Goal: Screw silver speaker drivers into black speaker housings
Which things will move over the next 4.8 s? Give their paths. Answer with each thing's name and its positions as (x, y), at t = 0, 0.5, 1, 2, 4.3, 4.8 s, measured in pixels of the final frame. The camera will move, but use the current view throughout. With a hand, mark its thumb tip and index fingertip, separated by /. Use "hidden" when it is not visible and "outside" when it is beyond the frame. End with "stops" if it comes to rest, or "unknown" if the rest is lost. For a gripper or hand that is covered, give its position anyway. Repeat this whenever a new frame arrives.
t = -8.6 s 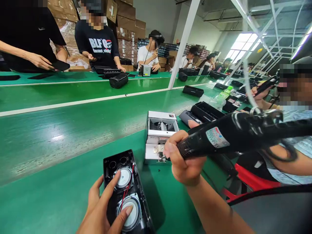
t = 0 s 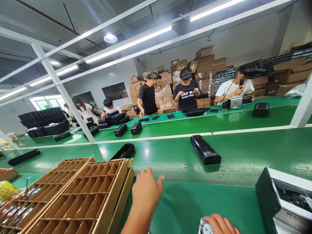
black speaker housing: (123, 153) (144, 155) (168, 158) outside hidden outside
silver speaker driver: hidden hidden (226, 214) outside hidden outside

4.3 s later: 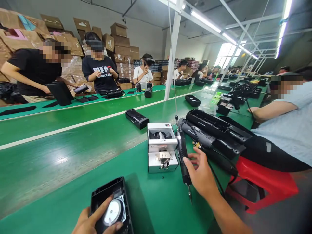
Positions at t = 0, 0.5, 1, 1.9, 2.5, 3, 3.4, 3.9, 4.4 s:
black electric screwdriver: (184, 159) (191, 164) (208, 132) (154, 131) (147, 137) (143, 147) (163, 141) (201, 142) (171, 135)
black speaker housing: hidden (139, 204) (140, 202) (140, 209) (141, 211) (141, 214) (137, 211) (142, 216) (143, 218)
right hand: (185, 157)/(191, 149) (187, 165)/(186, 164) (176, 145)/(192, 123) (135, 148)/(145, 143) (132, 157)/(140, 149) (128, 166)/(136, 153) (141, 154)/(147, 153) (171, 146)/(188, 125) (160, 150)/(166, 132)

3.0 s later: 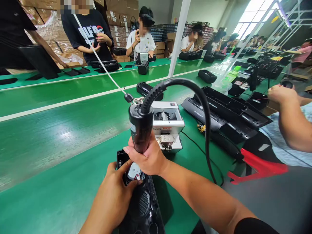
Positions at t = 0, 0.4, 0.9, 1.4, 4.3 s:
black electric screwdriver: (141, 130) (168, 124) (244, 128) (183, 114) (207, 150)
black speaker housing: (139, 193) (136, 190) (141, 194) (141, 197) (139, 200)
silver speaker driver: (134, 171) (134, 173) (132, 174) (129, 176) (134, 176)
left hand: (137, 176)/(133, 163) (137, 175)/(130, 161) (136, 178)/(132, 159) (135, 180)/(134, 160) outside/(114, 207)
right hand: (123, 152)/(133, 137) (139, 139)/(146, 137) (181, 131)/(216, 101) (163, 135)/(174, 113) (184, 155)/(196, 137)

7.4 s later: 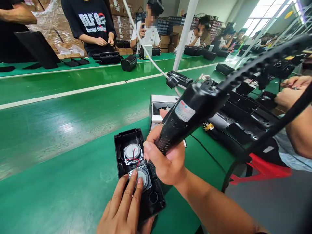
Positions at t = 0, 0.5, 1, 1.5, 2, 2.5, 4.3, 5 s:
black electric screwdriver: (179, 120) (170, 125) (148, 140) (290, 113) (273, 161) (225, 199) hidden (223, 118)
black speaker housing: (138, 174) (137, 175) (138, 173) (138, 172) (141, 173) (141, 173) (139, 172) (109, 200)
silver speaker driver: (133, 153) (133, 153) (133, 153) (133, 153) (133, 153) (133, 153) (133, 153) (99, 201)
silver speaker driver: (140, 178) (140, 178) (140, 177) (140, 176) (140, 179) (140, 178) (141, 178) (132, 184)
right hand: (146, 145)/(156, 144) (141, 149)/(153, 140) (127, 160)/(139, 141) (183, 132)/(201, 121) (185, 162)/(215, 125) (168, 193)/(193, 161) unknown

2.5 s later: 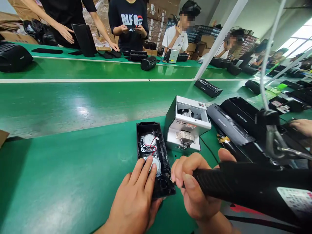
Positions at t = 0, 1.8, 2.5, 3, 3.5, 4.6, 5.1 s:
black electric screwdriver: (249, 187) hidden (254, 125) (272, 189) (242, 176) (247, 168) (266, 131)
black speaker housing: (154, 161) (153, 160) (126, 174) (130, 179) (129, 179) (126, 173) (136, 176)
silver speaker driver: (149, 142) (149, 142) (118, 172) (121, 177) (121, 177) (122, 171) (132, 177)
silver speaker driver: (153, 165) (154, 165) (146, 167) (147, 164) (146, 165) (145, 165) (146, 161)
left hand: (154, 189)/(156, 167) (154, 190)/(156, 166) (140, 183)/(144, 172) (143, 184)/(148, 165) (144, 184)/(147, 166) (129, 192)/(141, 180) unknown

